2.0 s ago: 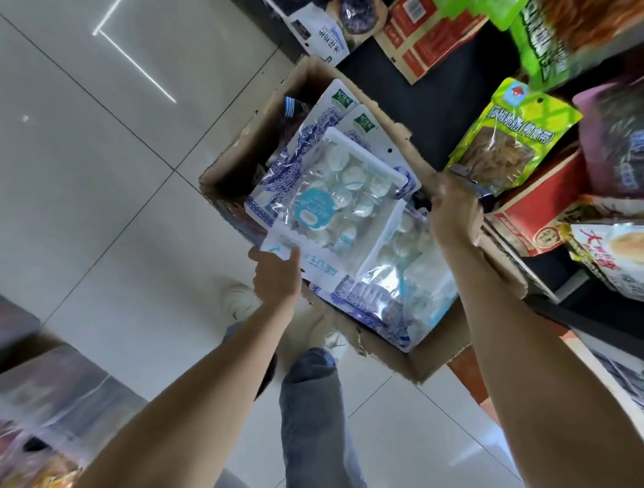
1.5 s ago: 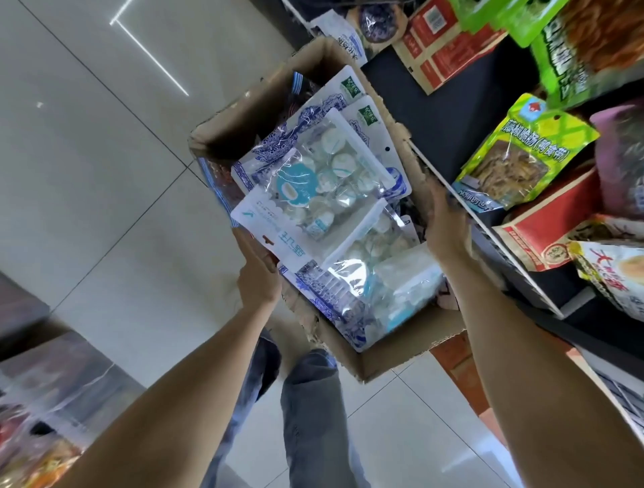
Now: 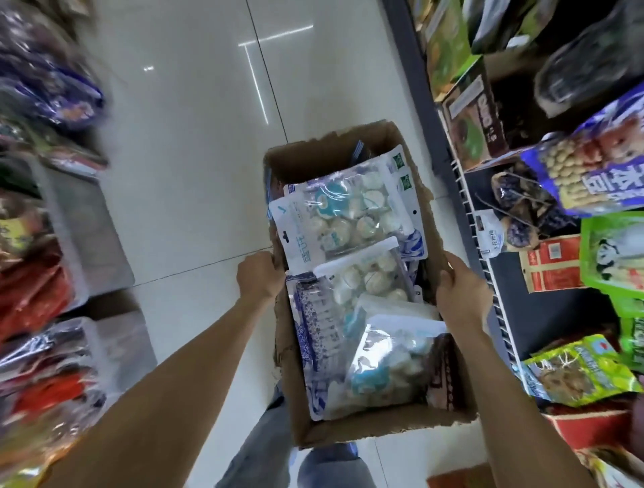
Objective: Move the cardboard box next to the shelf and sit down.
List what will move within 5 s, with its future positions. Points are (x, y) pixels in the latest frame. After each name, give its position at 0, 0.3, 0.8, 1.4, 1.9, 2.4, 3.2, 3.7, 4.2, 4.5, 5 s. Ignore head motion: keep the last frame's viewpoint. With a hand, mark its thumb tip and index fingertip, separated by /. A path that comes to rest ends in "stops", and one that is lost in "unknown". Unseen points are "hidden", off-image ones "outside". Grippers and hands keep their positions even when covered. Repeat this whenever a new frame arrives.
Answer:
open cardboard box: (362, 287) (354, 237) outside outside outside outside outside outside stops
white and teal candy bag: (340, 214) (328, 107) outside outside outside outside outside outside outside outside outside
white and teal candy bag: (362, 277) (356, 183) outside outside outside outside outside outside outside outside outside
white and teal candy bag: (387, 352) (379, 274) outside outside outside outside outside outside stops
blue patterned candy bag: (401, 206) (406, 125) outside outside outside outside outside outside stops
blue patterned candy bag: (347, 173) (340, 91) outside outside outside outside outside outside stops
blue patterned candy bag: (320, 342) (300, 288) (271, 55) outside outside outside outside stops
left hand: (274, 263)/(274, 276) (232, 167)/(231, 183) outside outside outside outside outside outside outside outside outside
right hand: (449, 273)/(444, 251) (454, 190)/(451, 172) outside outside outside outside outside outside outside outside outside

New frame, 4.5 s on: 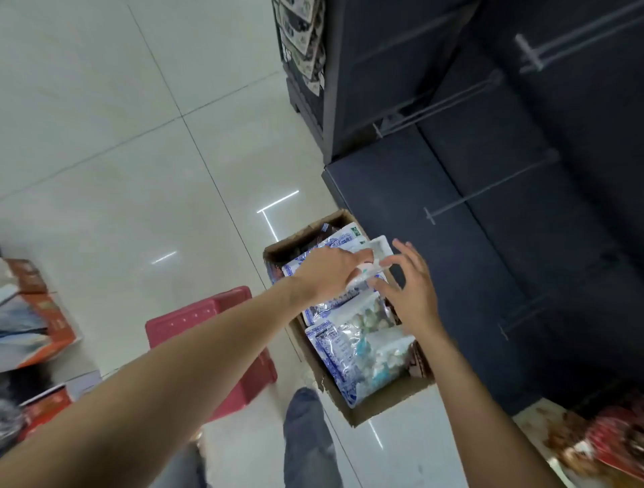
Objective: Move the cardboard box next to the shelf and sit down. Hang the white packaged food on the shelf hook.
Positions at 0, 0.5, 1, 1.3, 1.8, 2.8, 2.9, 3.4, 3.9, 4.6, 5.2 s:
white and teal candy bag: (364, 264) (353, 254) (351, 187) (368, 174) (380, 167) (366, 176) (364, 179) (383, 156) (404, 150) (442, 131) (442, 131)
left hand: (361, 262)/(371, 251) (337, 208)/(333, 202) (355, 151)/(349, 155) (368, 135)/(365, 136) (382, 131)/(384, 129) (361, 141)/(365, 140) (364, 135)/(367, 135) (375, 125)/(376, 127) (413, 108)/(415, 107) (363, 172)/(370, 173) (338, 291)/(352, 274)
right hand: (371, 279)/(381, 258) (387, 234)/(389, 243) (377, 176)/(373, 179) (391, 156)/(389, 158) (405, 149)/(403, 152) (385, 171)/(383, 169) (389, 165)/(385, 163) (404, 148)/(401, 149) (435, 132)/(440, 135) (373, 200)/(378, 190) (358, 332)/(385, 339)

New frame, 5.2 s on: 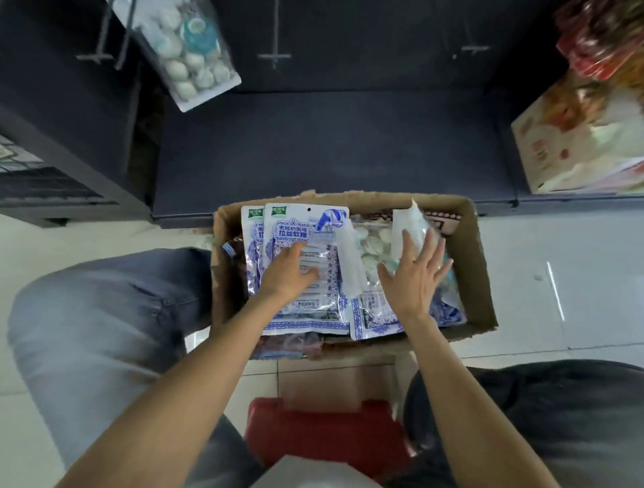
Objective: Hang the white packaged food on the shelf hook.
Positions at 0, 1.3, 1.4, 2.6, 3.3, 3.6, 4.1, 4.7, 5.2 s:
white and teal candy bag: (367, 252) (355, 249) (361, 244) (310, 285) (128, 170) (143, 154) (148, 139) (135, 129) (156, 64)
white and teal candy bag: (423, 257) (395, 268) (414, 270) (385, 266) (247, 131) (257, 142) (247, 139) (228, 144) (198, 146)
left hand: (319, 267)/(306, 241) (367, 299)/(352, 241) (374, 260)/(365, 231) (326, 247)/(307, 236) (108, 156)/(103, 141) (99, 114)/(104, 108) (92, 97)/(103, 92) (83, 88)/(95, 88) (110, 48)/(113, 46)
right hand: (383, 266)/(405, 235) (405, 249)/(435, 262) (430, 249)/(468, 256) (380, 240)/(398, 210) (245, 126)/(247, 91) (256, 138)/(257, 110) (248, 129)/(253, 101) (230, 132)/(234, 101) (197, 120)/(197, 77)

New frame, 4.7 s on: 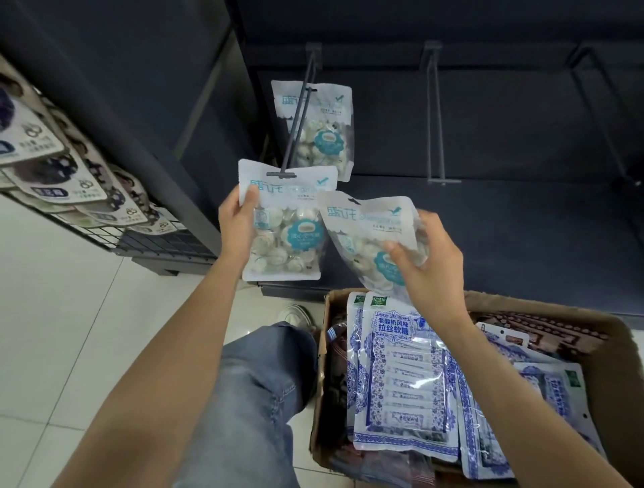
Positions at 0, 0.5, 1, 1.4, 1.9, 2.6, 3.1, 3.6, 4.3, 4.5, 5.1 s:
white and teal candy bag: (285, 221) (305, 162) (314, 113) stops
white and teal candy bag: (377, 250) (346, 247) (304, 225) (300, 231) (307, 177) (312, 164) stops
blue patterned candy bag: (406, 376) (406, 376) (406, 376) (406, 376) (406, 376) (412, 375) (412, 375) (501, 316) (433, 220) (431, 220) (436, 139)
left hand: (254, 188)/(264, 188) (275, 152)/(276, 151) (262, 195)/(243, 166) (273, 213)/(253, 174) (282, 154)/(267, 123) (369, 318)/(372, 301) (392, 358)/(374, 332) (425, 329)/(431, 307) (388, 193)/(386, 192) (398, 178)/(390, 190) (386, 165)/(389, 140)
right hand: (386, 242)/(397, 216) (352, 226)/(361, 189) (316, 207)/(325, 181) (318, 213)/(330, 187) (334, 163)/(345, 128) (425, 353)/(427, 327) (408, 378)/(425, 345) (552, 279)/(555, 265) (474, 187)/(473, 197) (471, 185)/(469, 195) (466, 140)/(465, 135)

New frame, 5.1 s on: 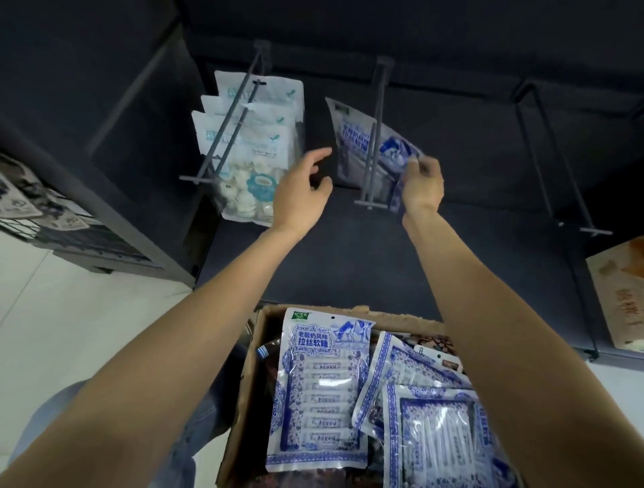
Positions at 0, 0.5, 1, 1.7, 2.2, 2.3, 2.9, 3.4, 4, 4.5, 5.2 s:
blue patterned candy bag: (374, 156) (376, 107) stops
blue patterned candy bag: (320, 389) (323, 383) (334, 388) (383, 265) (349, 248) (351, 249) (355, 170) (369, 159) stops
blue patterned candy bag: (443, 441) (443, 441) (443, 441) (443, 441) (443, 441) (443, 441) (443, 441) (443, 441) (434, 426) (448, 389) (342, 351)
left hand: (325, 178)/(330, 151) (306, 335)/(299, 320) (325, 333)/(322, 332) (320, 249)/(334, 239) (308, 203)/(308, 209) (313, 202)/(311, 209) (294, 196)/(298, 183) (353, 335)/(352, 327) (419, 418)/(407, 368) (375, 407)/(372, 374) (290, 258)/(291, 247)
right hand: (410, 159)/(410, 155) (357, 340)/(346, 334) (372, 344)/(385, 337) (460, 267)/(465, 282) (409, 204)/(402, 211) (410, 202)/(402, 208) (413, 150)/(408, 150) (393, 372)/(393, 353) (424, 433)/(431, 408) (478, 405)/(500, 404) (425, 283)/(423, 317)

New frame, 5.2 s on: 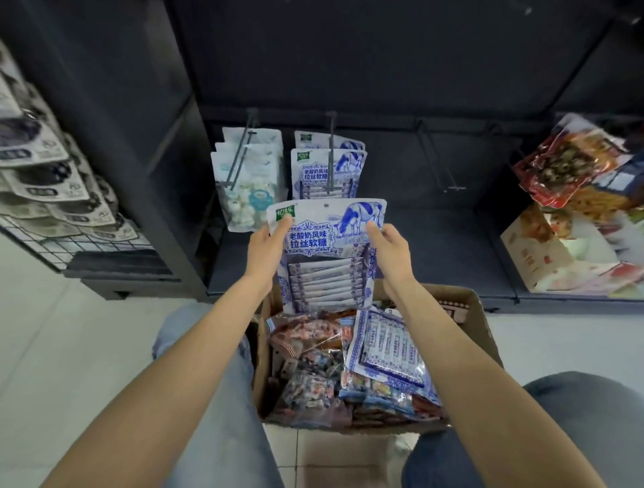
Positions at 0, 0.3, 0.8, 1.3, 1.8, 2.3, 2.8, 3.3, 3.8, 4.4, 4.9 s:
blue patterned candy bag: (326, 257) (327, 253) (325, 233) (328, 189) stops
blue patterned candy bag: (394, 352) (394, 352) (394, 352) (394, 352) (394, 352) (400, 352) (356, 335) (350, 329) (345, 297) (373, 240) (337, 234)
left hand: (291, 215)/(290, 216) (301, 213)/(301, 219) (302, 190)/(297, 210) (299, 169)/(296, 176) (313, 277)/(317, 266) (341, 338)/(333, 324) (354, 313)/(347, 304) (344, 299)/(340, 293) (327, 302)/(347, 297) (331, 250)/(316, 218) (296, 218)/(299, 213)
right hand: (366, 219)/(372, 246) (361, 216)/(355, 222) (354, 193)/(347, 205) (357, 174)/(357, 176) (362, 305)/(357, 300) (368, 365)/(374, 329) (357, 334)/(349, 329) (397, 298)/(397, 288) (410, 262)/(422, 280) (405, 230)/(396, 198) (366, 218)/(367, 192)

